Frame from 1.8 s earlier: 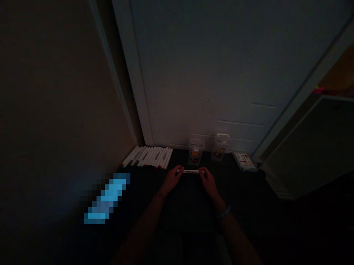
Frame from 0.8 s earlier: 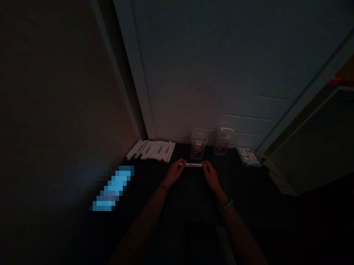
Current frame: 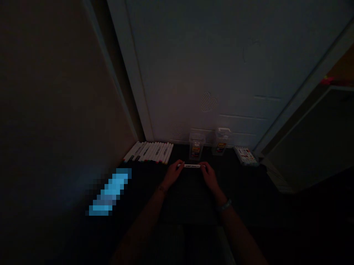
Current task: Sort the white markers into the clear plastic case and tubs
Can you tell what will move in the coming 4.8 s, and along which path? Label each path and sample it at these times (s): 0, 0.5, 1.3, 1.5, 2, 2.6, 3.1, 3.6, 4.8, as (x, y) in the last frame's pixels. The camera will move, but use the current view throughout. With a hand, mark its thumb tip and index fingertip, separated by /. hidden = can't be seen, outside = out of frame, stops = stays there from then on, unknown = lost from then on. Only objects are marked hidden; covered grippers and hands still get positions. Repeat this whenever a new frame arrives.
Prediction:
white marker with blue end: (192, 166) (192, 166) (193, 166) (193, 165) (192, 164) (195, 172) (196, 173) (194, 175) (197, 169)
left hand: (184, 164)/(185, 166) (184, 164)/(186, 166) (185, 164)/(186, 164) (185, 164)/(186, 164) (184, 163)/(185, 163) (197, 175)/(198, 171) (197, 176)/(198, 172) (198, 178)/(195, 175) (190, 172)/(192, 169)
right hand: (203, 165)/(199, 165) (203, 165)/(199, 164) (205, 164)/(200, 163) (206, 164)/(203, 161) (204, 164)/(201, 163) (194, 173)/(190, 169) (195, 174)/(190, 170) (193, 175)/(190, 169) (197, 170)/(197, 166)

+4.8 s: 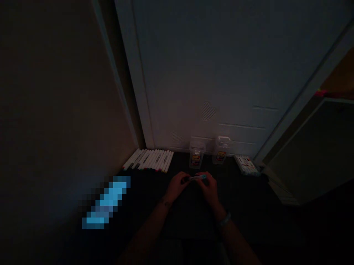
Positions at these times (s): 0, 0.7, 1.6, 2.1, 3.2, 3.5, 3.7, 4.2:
white marker with blue end: (197, 178) (190, 182) (203, 173) (200, 172) (201, 144) hidden hidden hidden
right hand: (197, 179)/(197, 175) (190, 185)/(187, 179) (219, 170)/(216, 168) (216, 170)/(213, 168) (205, 137)/(205, 133) (201, 146)/(201, 143) (199, 147)/(199, 146) (200, 148)/(199, 147)

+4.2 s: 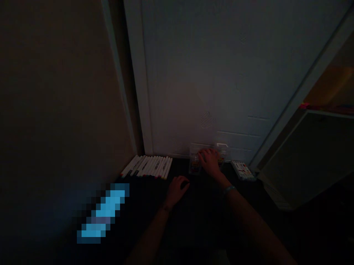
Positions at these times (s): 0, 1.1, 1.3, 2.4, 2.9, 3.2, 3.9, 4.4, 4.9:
white marker: (169, 168) (169, 168) (172, 167) (195, 183) (196, 180) stops
left hand: (189, 184)/(190, 182) (175, 180)/(172, 170) (174, 180)/(177, 175) (182, 179)/(186, 177) (185, 178)/(186, 181) (184, 178)/(185, 177) (183, 176)/(182, 183) (183, 177)/(184, 178) (183, 177)/(184, 178)
right hand: (201, 155)/(200, 153) (212, 179)/(212, 173) (211, 179)/(212, 174) (211, 178)/(203, 176) (208, 178)/(204, 179) stops

